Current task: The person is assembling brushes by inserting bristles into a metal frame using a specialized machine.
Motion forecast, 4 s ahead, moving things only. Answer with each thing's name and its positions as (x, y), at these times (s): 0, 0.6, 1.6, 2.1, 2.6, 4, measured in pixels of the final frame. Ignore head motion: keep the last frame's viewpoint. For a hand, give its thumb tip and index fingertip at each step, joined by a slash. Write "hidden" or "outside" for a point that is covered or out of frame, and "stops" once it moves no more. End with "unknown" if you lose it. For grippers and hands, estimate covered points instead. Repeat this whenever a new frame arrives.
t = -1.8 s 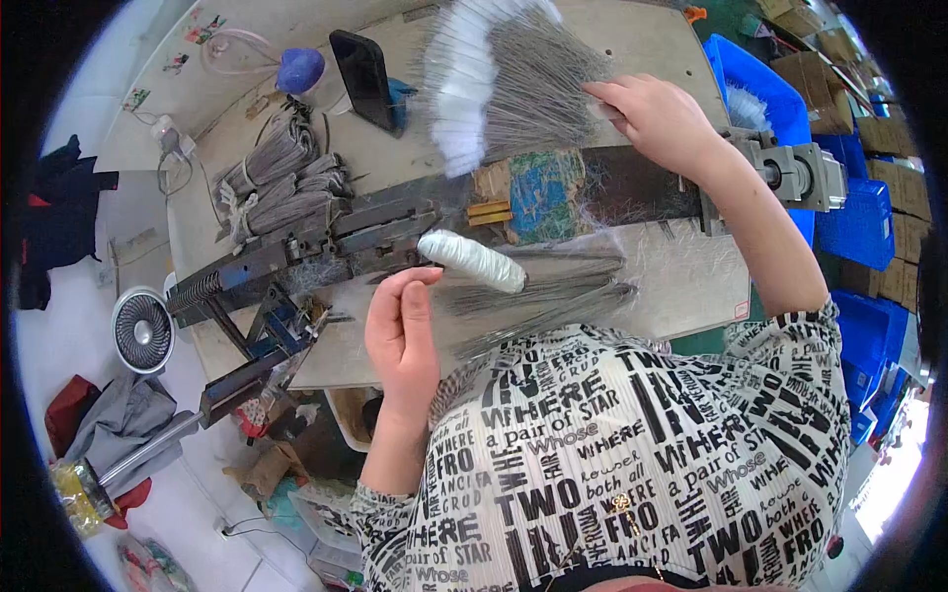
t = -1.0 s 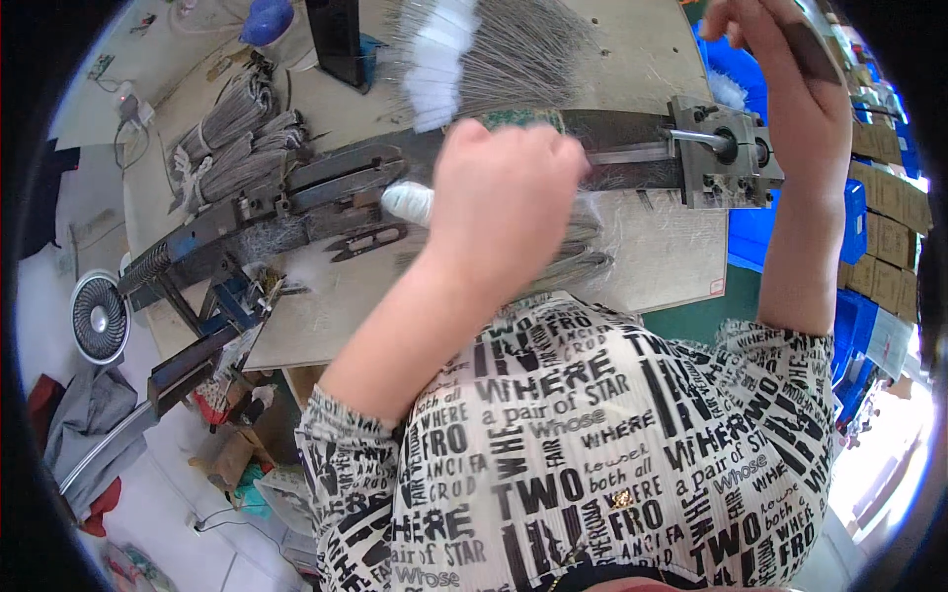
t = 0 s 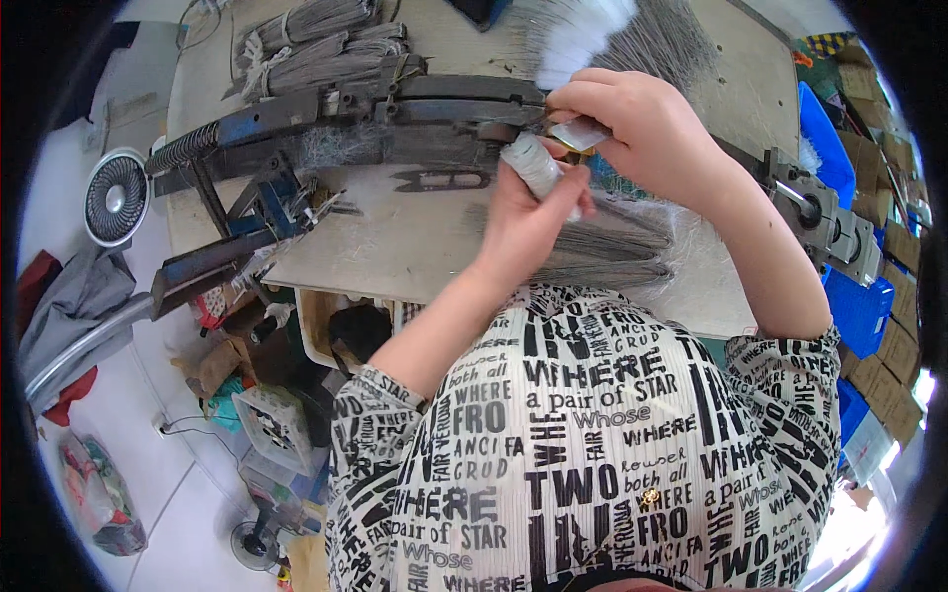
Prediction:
flat steel blade: (578, 135) (630, 180) (659, 99) (623, 109) hidden (632, 169)
brass bristle holder: (563, 149) (578, 137) (612, 95) (581, 122) (578, 119) (571, 112)
folded brush wire: (736, 163) (628, 125) stops
white bristle tuft: hidden hidden (600, 118) (579, 117) stops
left hand: (572, 176)/(549, 149) (317, 221)/(337, 217) (596, 131)/(613, 143) (527, 96)/(607, 112) (507, 98)/(598, 102) (498, 91)/(585, 98)
right hand: (580, 137)/(558, 114) (629, 177)/(602, 143) (651, 114)/(634, 84) (643, 124)/(621, 98) (654, 146)/(640, 119) (655, 152)/(648, 130)

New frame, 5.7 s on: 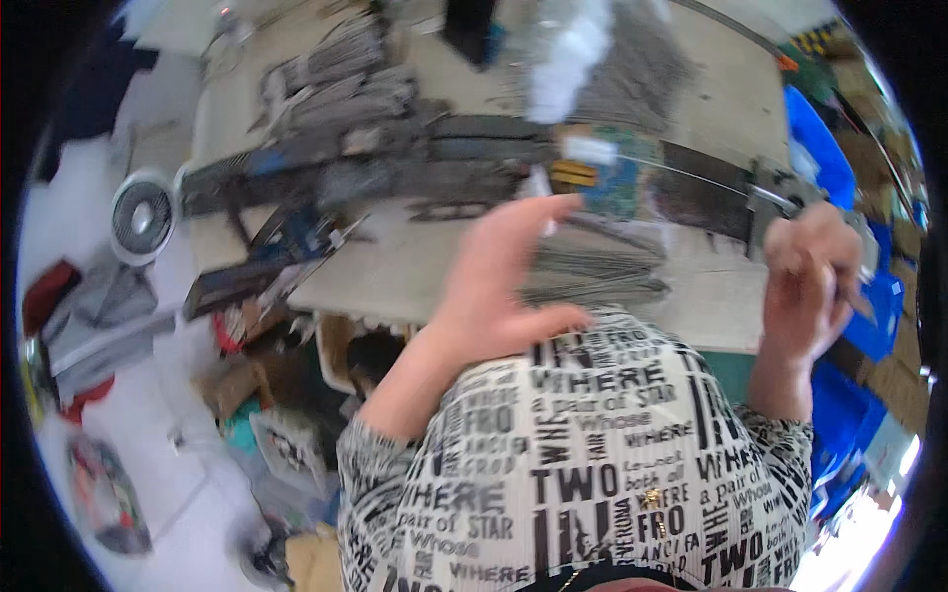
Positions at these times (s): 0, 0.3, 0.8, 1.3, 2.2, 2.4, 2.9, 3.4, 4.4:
flat steel blade: (856, 300) (785, 265) (699, 234) (816, 140) (577, 167) (579, 170) (640, 239) (644, 231) (621, 136)
brass bristle holder: (573, 175) (573, 175) (573, 175) (573, 175) (573, 175) (573, 175) (573, 175) (616, 234) (582, 152)
white wrapped clamp handle: (539, 192) (539, 192) (539, 192) (539, 192) (553, 210) (519, 199) stops
folded brush wire: (667, 169) (667, 169) (657, 186) hidden hidden hidden hidden hidden hidden
folded brush wire: hidden hidden hidden (702, 215) (724, 187) (725, 189) (655, 165) stops
white bristle tuft: hidden hidden hidden hidden hidden hidden hidden (371, 241) (569, 154)
left hand: (583, 308)/(564, 198) (518, 249)/(528, 221) (504, 218)/(535, 204) (625, 221)/(619, 216) (579, 201)/(566, 175) (561, 200)/(546, 176) (344, 246)/(363, 243) (372, 252)/(387, 249) (524, 137)/(600, 140)
right hand: (809, 253)/(808, 253) (643, 195)/(621, 195) (717, 219)/(712, 210) (778, 112)/(775, 71) (581, 168)/(559, 147) (580, 169)/(555, 144) (625, 228)/(603, 205) (639, 229)/(629, 208) (633, 150)/(613, 128)

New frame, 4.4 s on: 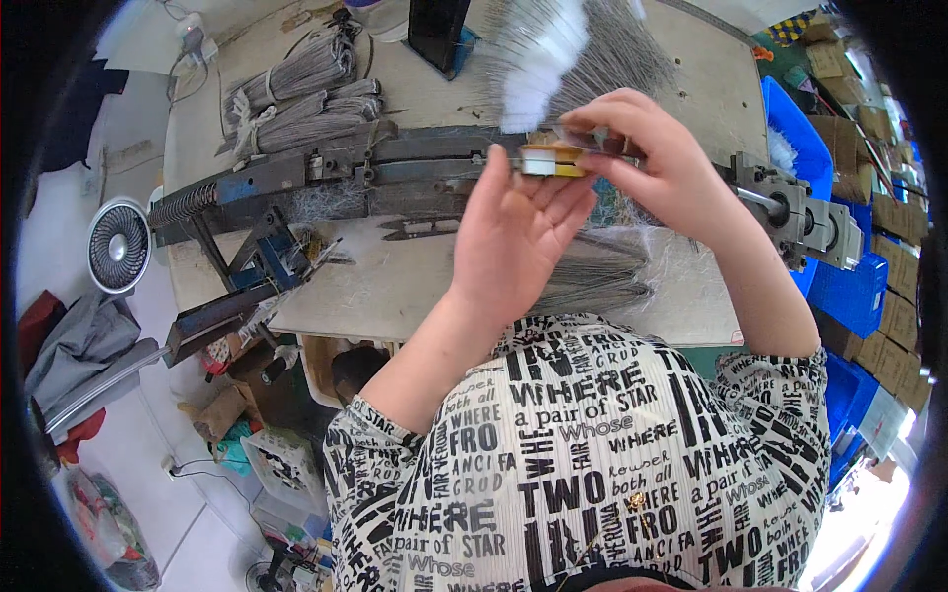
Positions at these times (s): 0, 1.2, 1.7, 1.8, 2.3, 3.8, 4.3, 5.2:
flat steel blade: (592, 139) hidden (600, 204) (599, 202) (653, 271) hidden (668, 219) (630, 228)
brass bristle holder: (552, 160) (541, 158) (535, 157) (536, 156) (540, 187) stops
white bristle tuft: (539, 161) (535, 162) (533, 162) (533, 160) (516, 163) (516, 163) (553, 168) hidden
left hand: (492, 147)/(570, 145) (473, 150)/(550, 139) (468, 148)/(547, 139) (468, 143)/(548, 138) (536, 183)/(542, 179) (431, 266)/(454, 239) (444, 224)/(479, 209) (538, 195)/(527, 189)
right hand: (605, 153)/(584, 132) (607, 182)/(590, 165) (614, 178)/(605, 157) (618, 180)/(608, 158) (636, 253)/(620, 223) (637, 242)/(616, 195) (672, 215)/(667, 191) (621, 205)/(608, 180)

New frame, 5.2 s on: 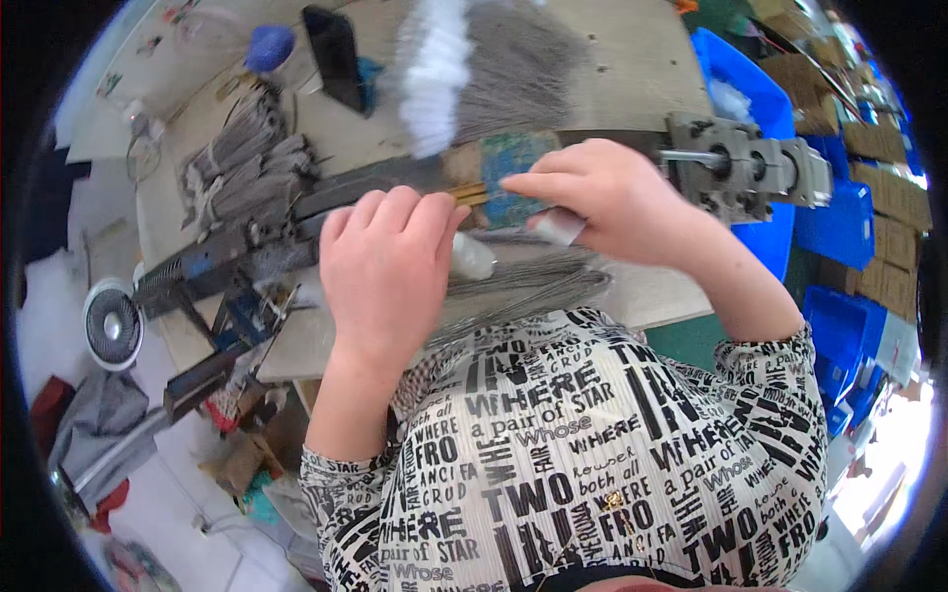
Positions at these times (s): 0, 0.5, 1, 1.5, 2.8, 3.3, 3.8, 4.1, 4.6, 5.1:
flat steel blade: (558, 226) (465, 192) (492, 204) (531, 215) (496, 156) hidden hidden hidden hidden hidden
brass bristle holder: (468, 194) (468, 194) (468, 194) (477, 193) (472, 177) (450, 180) stops
white wrapped clamp handle: (468, 255) (447, 249) (416, 244) (411, 250) stops
folded brush wire: (486, 194) (643, 163) (606, 162) (568, 162) stops
left hand: (453, 218)/(441, 214) (472, 237)/(458, 214) (429, 251)/(409, 231) (290, 324)/(305, 314) (410, 178)/(484, 165) (382, 198)/(457, 156) stops
right hand: (543, 205)/(524, 183) (468, 194)/(445, 180) (484, 193)/(446, 182) (519, 214)/(482, 192) (496, 157)/(475, 145) (526, 194)/(494, 180) (529, 178)/(501, 161) stops

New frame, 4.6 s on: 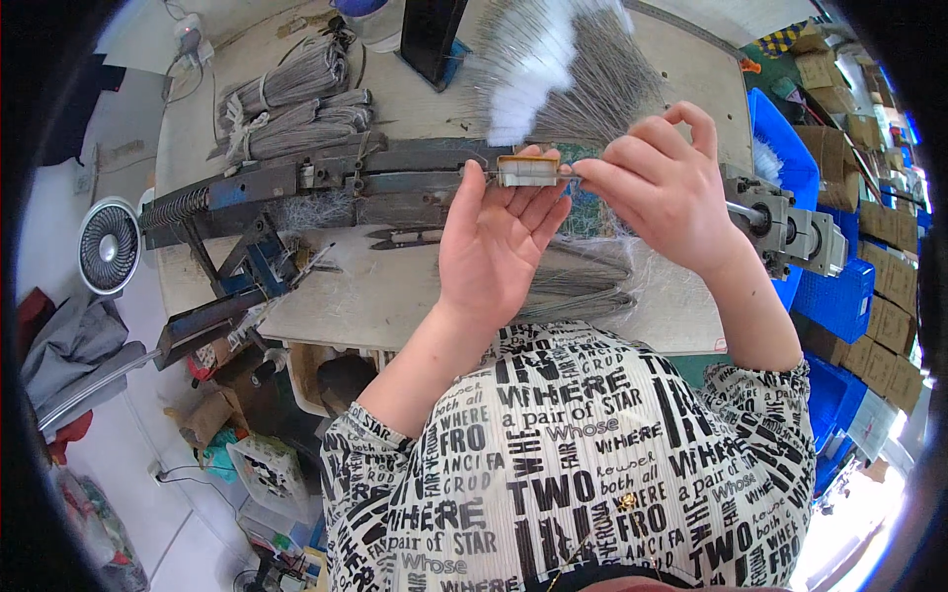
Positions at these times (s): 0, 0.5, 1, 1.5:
white bristle tuft: (527, 173) (529, 171) (527, 169) (507, 164)
left hand: (465, 163)/(537, 149) (465, 163)/(536, 149) (464, 152)/(544, 152) (502, 207)/(530, 201)
right hand: (606, 188)/(593, 174) (602, 184)/(590, 167) (609, 191)/(605, 177) (642, 271)/(632, 249)

